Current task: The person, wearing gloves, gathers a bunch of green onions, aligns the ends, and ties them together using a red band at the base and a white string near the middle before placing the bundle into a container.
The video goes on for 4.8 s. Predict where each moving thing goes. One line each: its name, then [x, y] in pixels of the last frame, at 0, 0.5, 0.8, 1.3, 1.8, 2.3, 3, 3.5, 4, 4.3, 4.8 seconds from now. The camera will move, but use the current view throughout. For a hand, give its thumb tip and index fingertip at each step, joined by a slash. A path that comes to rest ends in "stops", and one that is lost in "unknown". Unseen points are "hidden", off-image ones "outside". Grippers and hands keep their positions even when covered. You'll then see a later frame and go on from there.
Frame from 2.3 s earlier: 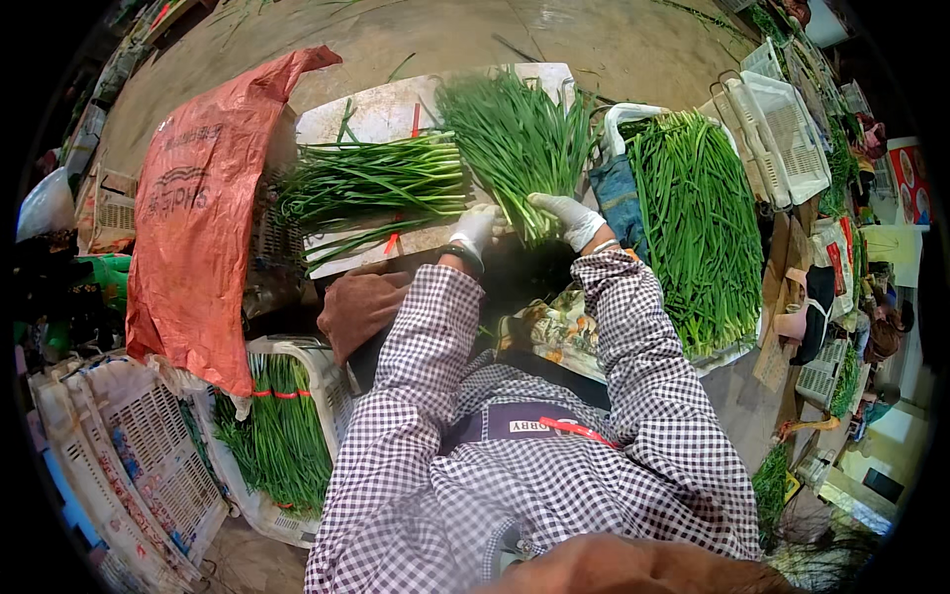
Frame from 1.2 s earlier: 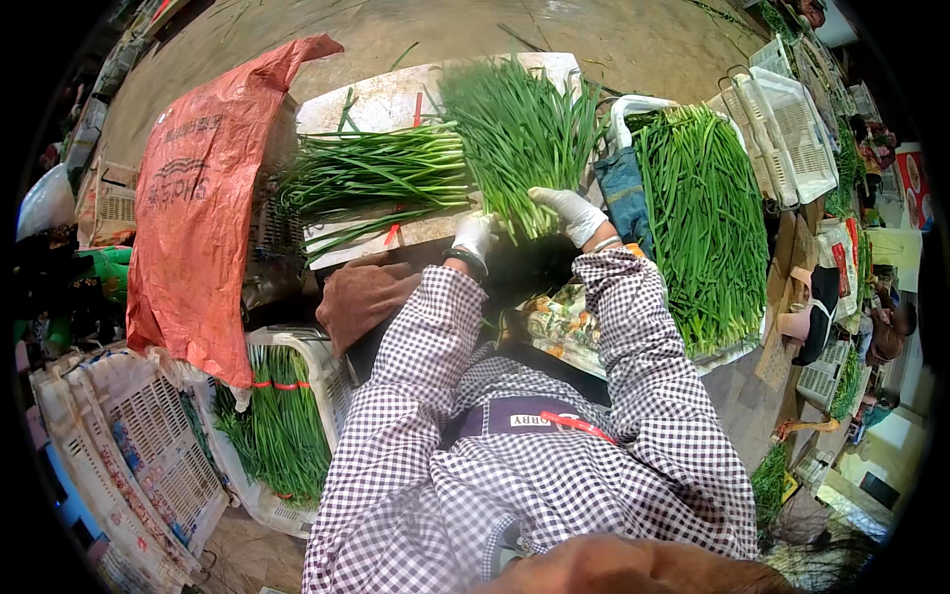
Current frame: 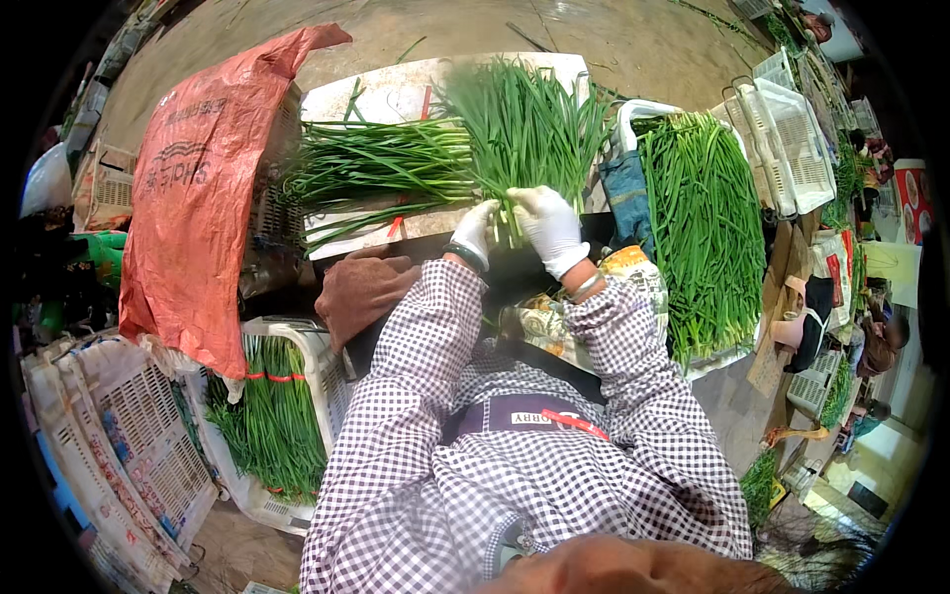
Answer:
left hand: [491, 201]/[501, 203] [492, 200]/[502, 204] [494, 201]/[504, 204] [491, 195]/[500, 206] [481, 204]/[486, 210] [499, 206]/[504, 218] [500, 233]/[511, 219] [489, 222]/[501, 210] [486, 199]/[499, 205] [491, 200]/[501, 208] [487, 199]/[484, 211]
right hand: [518, 208]/[519, 187] [506, 210]/[504, 205] [504, 210]/[502, 207] [503, 304]/[506, 301] [526, 224]/[536, 215] [507, 224]/[512, 220] [509, 207]/[514, 205] [499, 219]/[501, 202] [509, 216]/[510, 208] [493, 244]/[492, 238] [528, 228]/[533, 218]

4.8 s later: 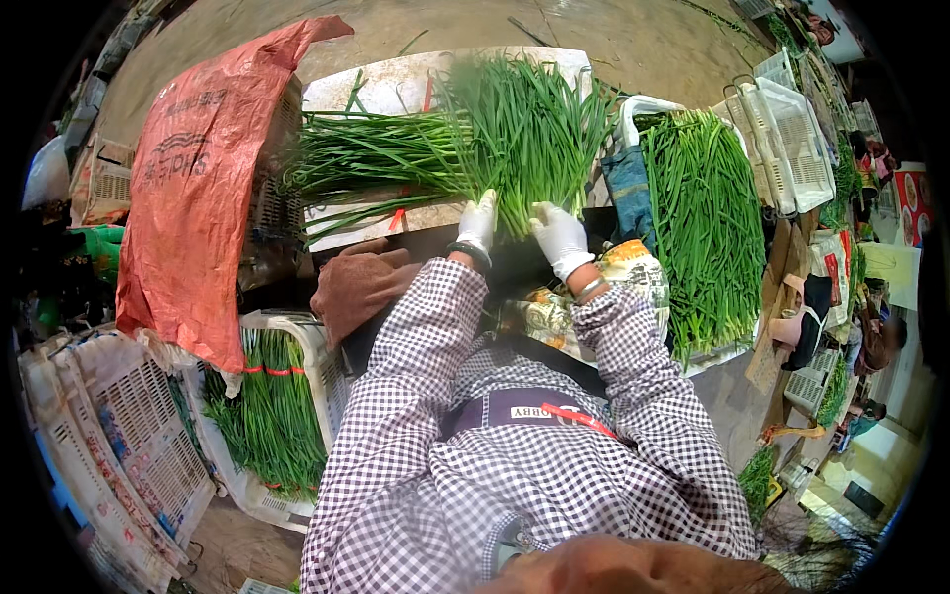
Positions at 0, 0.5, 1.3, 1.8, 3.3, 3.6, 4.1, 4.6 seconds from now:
left hand: [489, 192]/[485, 204] [501, 200]/[501, 200] [512, 211]/[513, 214] [508, 213]/[512, 217] [519, 207]/[523, 206] [514, 207]/[518, 207] [513, 204]/[519, 206] [522, 209]/[526, 210]
right hand: [531, 221]/[535, 211] [541, 212]/[537, 205] [520, 241]/[517, 232] [535, 215]/[556, 182] [542, 195]/[547, 190] [541, 200]/[544, 200] [532, 204]/[536, 194] [536, 221]/[540, 225]

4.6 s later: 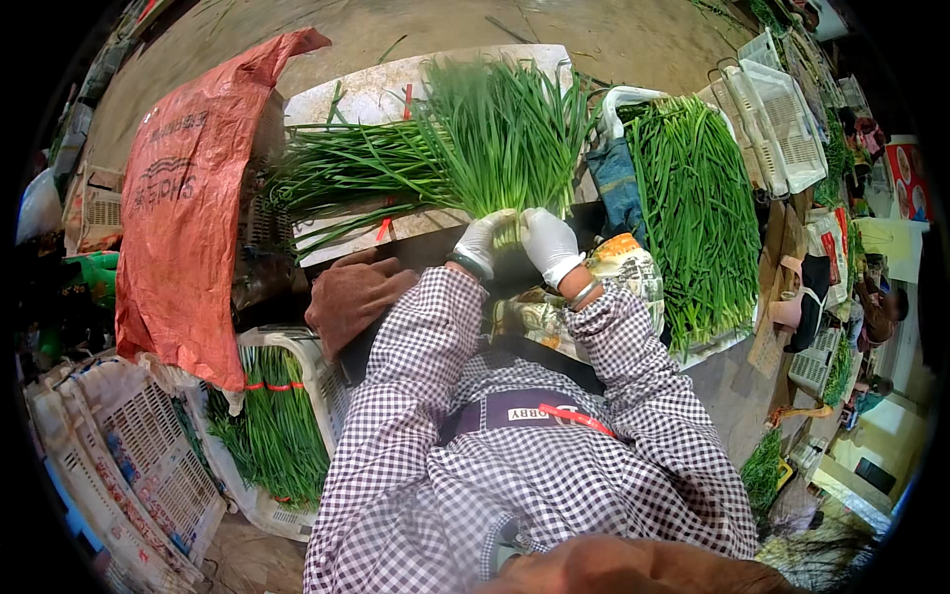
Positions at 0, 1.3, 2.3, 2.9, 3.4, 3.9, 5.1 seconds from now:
bunch of green onions: [494, 146] [480, 151] [516, 128] [521, 169] [520, 174] [409, 194] [339, 165]
left hand: [508, 210]/[513, 210] [499, 210]/[502, 210] [518, 206]/[532, 199] [516, 255]/[528, 256] [527, 282]/[539, 271] [459, 254]/[479, 242] [399, 183]/[400, 129]
right hand: [523, 221]/[528, 225] [497, 310]/[496, 303] [518, 194]/[516, 172] [525, 242]/[508, 266] [527, 270]/[504, 260] [478, 321]/[483, 237] [414, 156]/[414, 136]

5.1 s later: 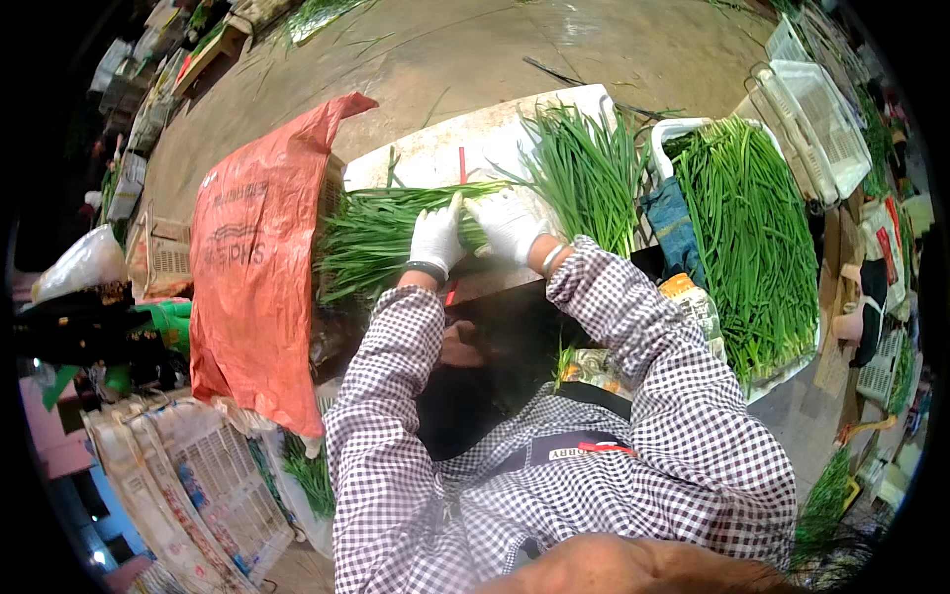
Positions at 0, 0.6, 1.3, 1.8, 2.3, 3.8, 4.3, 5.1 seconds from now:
bunch of green onions: [404, 232] [424, 227] [419, 232] [421, 226] stops
brown cloth: [462, 345] [462, 345] [462, 345] [462, 345] [462, 345] [462, 345] [462, 345] [442, 316]
right hand: [474, 220]/[472, 199] [518, 189]/[513, 178] [500, 206]/[502, 200] [475, 261]/[471, 222] [473, 215]/[463, 186] [504, 176]/[501, 170] [480, 238]/[469, 195] [437, 319]/[432, 306]

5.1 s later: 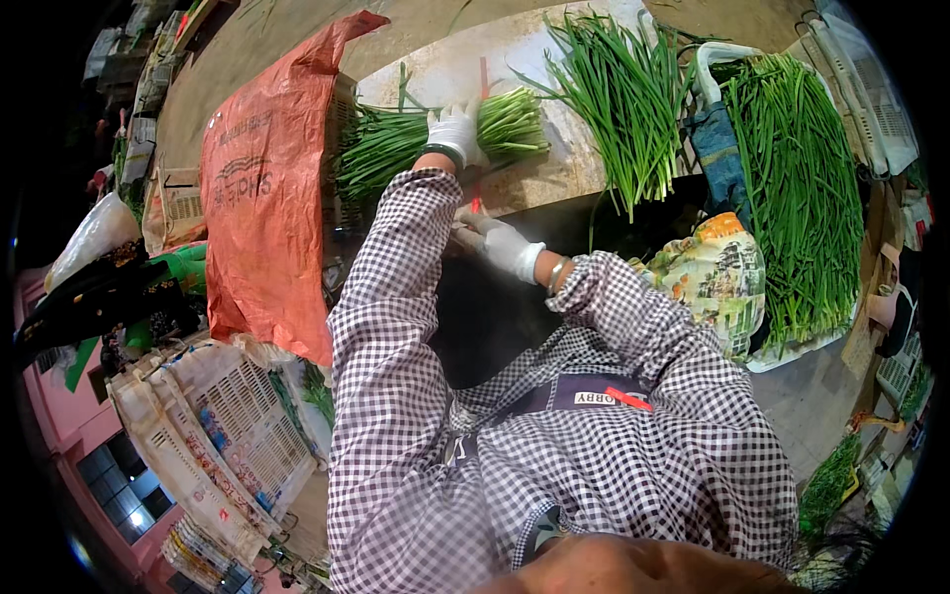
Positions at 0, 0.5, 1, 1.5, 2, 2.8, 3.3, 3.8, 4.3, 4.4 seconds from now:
brown cloth: [462, 235] [485, 243] [454, 246] [449, 234] [437, 260] [457, 290] stops
left hand: [484, 164]/[477, 98] [474, 165]/[475, 93] [473, 165]/[476, 94] [445, 186]/[461, 151] [433, 232]/[431, 230] [562, 313]/[565, 298] [621, 191]/[612, 196] [611, 186]/[625, 189] [619, 180]/[623, 189] [620, 179]/[626, 187]
right hand: [455, 237]/[450, 223] [416, 256]/[419, 241] [463, 234]/[457, 240] [455, 243]/[444, 237] [468, 239]/[458, 229] [649, 187]/[649, 186] [662, 133]/[673, 135] [651, 159]/[663, 150] [648, 155]/[647, 161] [650, 154]/[646, 159]

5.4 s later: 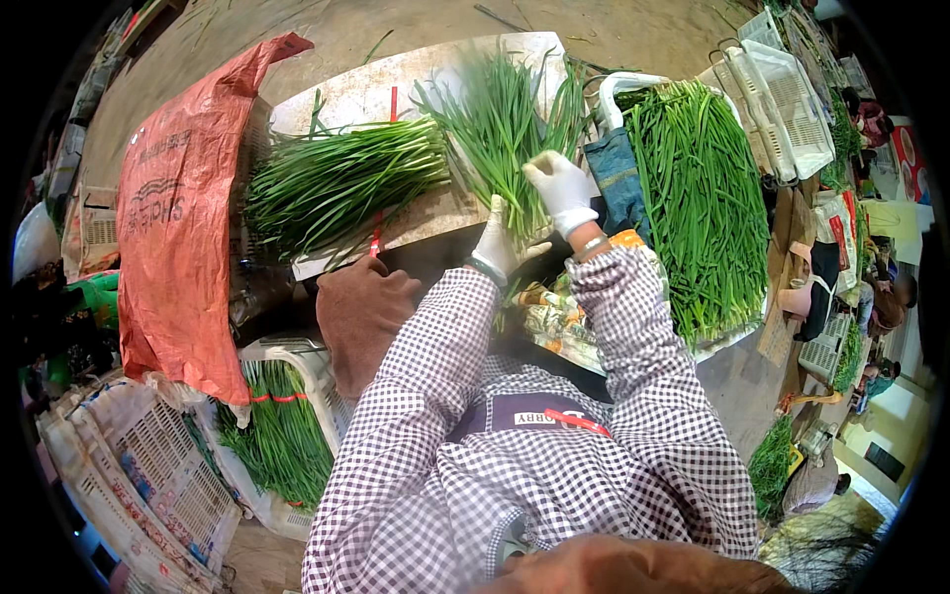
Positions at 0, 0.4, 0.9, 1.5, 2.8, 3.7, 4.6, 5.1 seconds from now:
left hand: [493, 196]/[531, 202] [496, 201]/[529, 204] [520, 217]/[540, 213] [513, 198]/[543, 212] [520, 206]/[530, 210] [534, 217]/[543, 218] [535, 212]/[539, 193] [509, 156]/[519, 150]
right hand: [525, 165]/[534, 169] [527, 171]/[534, 171] [521, 205]/[541, 202] [511, 240]/[517, 225] [538, 209]/[535, 208] [528, 240]/[528, 229] [510, 243]/[504, 221] [513, 167]/[505, 156]

